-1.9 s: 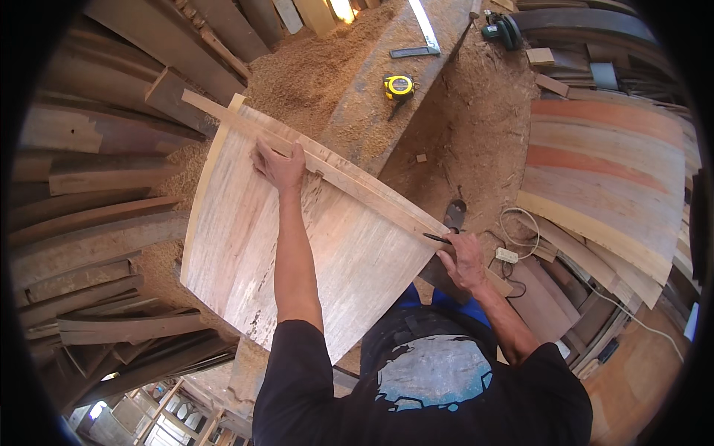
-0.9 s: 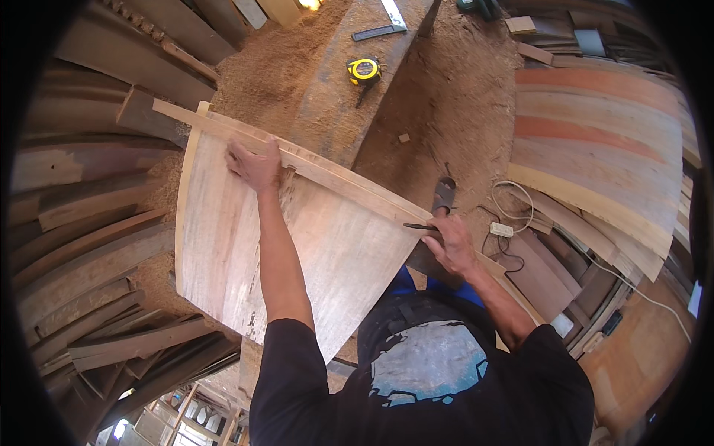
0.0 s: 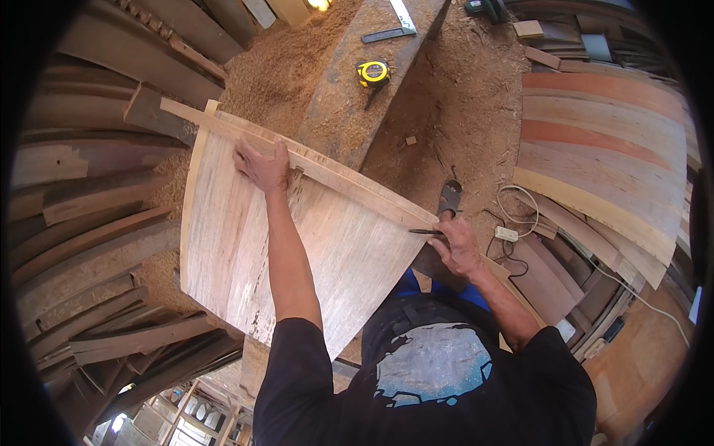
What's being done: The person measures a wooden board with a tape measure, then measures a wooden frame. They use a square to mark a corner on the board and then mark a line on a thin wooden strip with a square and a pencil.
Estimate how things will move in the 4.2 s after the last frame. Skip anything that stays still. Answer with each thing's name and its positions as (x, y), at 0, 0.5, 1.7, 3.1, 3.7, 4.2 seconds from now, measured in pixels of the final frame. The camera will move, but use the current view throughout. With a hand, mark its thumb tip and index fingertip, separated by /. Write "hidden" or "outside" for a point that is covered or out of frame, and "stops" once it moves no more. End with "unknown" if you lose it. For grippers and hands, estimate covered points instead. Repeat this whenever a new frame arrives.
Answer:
long thin wooden strip: (350, 188) (351, 190) (351, 190) (331, 158) (341, 158) (351, 185)
dark pencil: (426, 232) (426, 231) (432, 225) (468, 228) (466, 222) (457, 233)
left hand: (281, 141)/(240, 137) (280, 141)/(240, 137) (270, 144)/(247, 138) (303, 152)/(266, 148) (313, 152)/(283, 144) (306, 159)/(275, 152)
right hand: (434, 242)/(437, 228) (435, 243)/(437, 226) (435, 241)/(439, 220) (451, 229)/(461, 230) (448, 224)/(451, 228) (441, 231)/(441, 229)

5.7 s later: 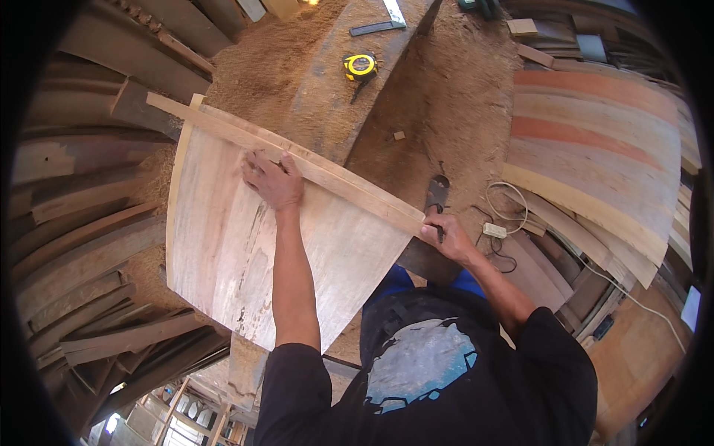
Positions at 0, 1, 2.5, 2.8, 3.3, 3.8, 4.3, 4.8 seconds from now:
long thin wooden strip: (340, 187) (339, 185) (335, 181) (324, 168) (317, 154) (317, 156) (329, 170) (330, 174)
dark pencil: (440, 232) (440, 228) (441, 147) (303, 118) (199, 102) (207, 103) (273, 137) (320, 163)
right hand: (424, 230)/(424, 229) (426, 229)/(426, 228) (424, 134)/(424, 125) (298, 118)/(297, 110) (198, 106)/(198, 100) (208, 105)/(210, 106) (281, 137)/(283, 133) (329, 163)/(327, 160)

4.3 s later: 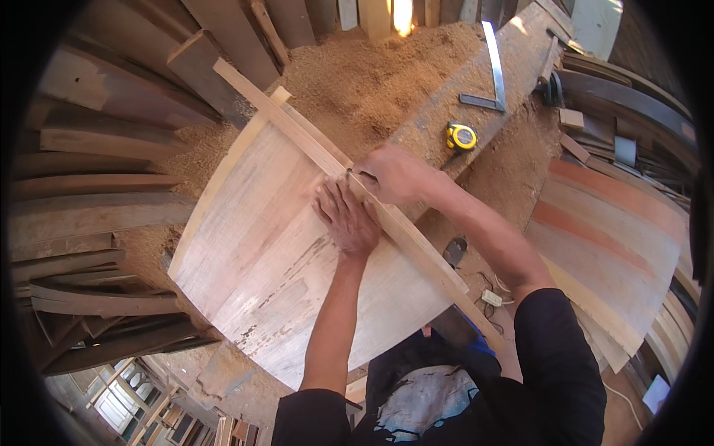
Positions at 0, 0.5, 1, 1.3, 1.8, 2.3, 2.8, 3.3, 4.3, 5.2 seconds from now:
long thin wooden strip: (382, 214) (379, 217) (381, 220) (382, 216) (386, 195) (420, 157) (423, 142) stops
dark pencil: (364, 175) (404, 220) (433, 230) (466, 275) (475, 247) (490, 218) hidden hidden (375, 185) (341, 171)
metal try square: (496, 76) (496, 76) (496, 76) (496, 76) (496, 76) (496, 76) (501, 77) (472, 97) (290, 156) (294, 131)
right hand: (373, 179)/(375, 176) (414, 224)/(411, 219) (432, 236)/(427, 227) (451, 285)/(459, 259) (464, 269)/(470, 249) (474, 244)/(481, 222) (513, 119)/(512, 111) (476, 110)/(485, 104) (372, 194)/(378, 184) (342, 182)/(343, 162)

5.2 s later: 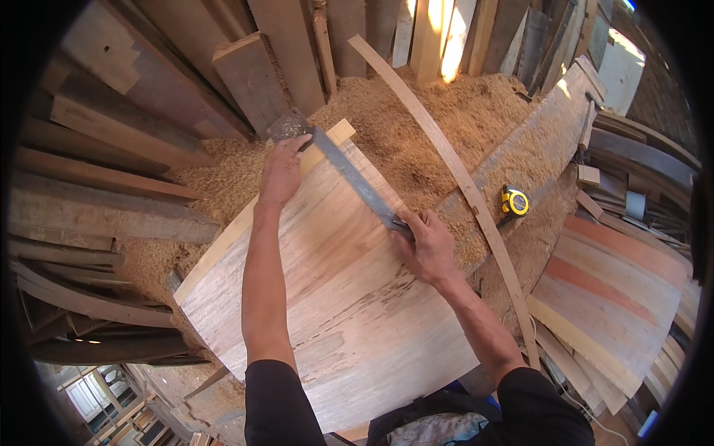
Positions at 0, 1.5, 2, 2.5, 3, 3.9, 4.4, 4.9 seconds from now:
dark pencil: (400, 224) (402, 225) (429, 221) (440, 207) (402, 181) (392, 216) (415, 164) (358, 132)
left hand: (301, 154)/(309, 138) (330, 174)/(334, 148) stops
right hand: (399, 235)/(403, 214) (399, 230)/(402, 217) (424, 227)/(424, 214) (432, 209)/(434, 197) (396, 182)/(395, 170) (398, 232)/(402, 212) (398, 173)/(402, 171) (353, 133)/(346, 129)

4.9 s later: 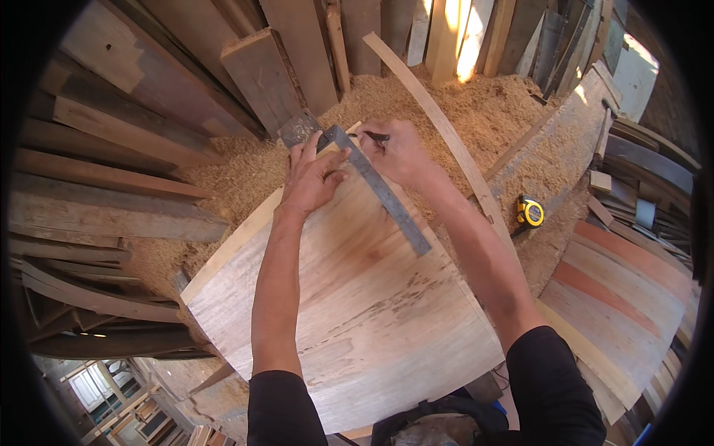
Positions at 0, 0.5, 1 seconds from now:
dark pencil: (371, 136) (415, 192) (446, 220)
right hand: (366, 138)/(359, 133) (410, 197)/(406, 194) (440, 223)/(443, 225)

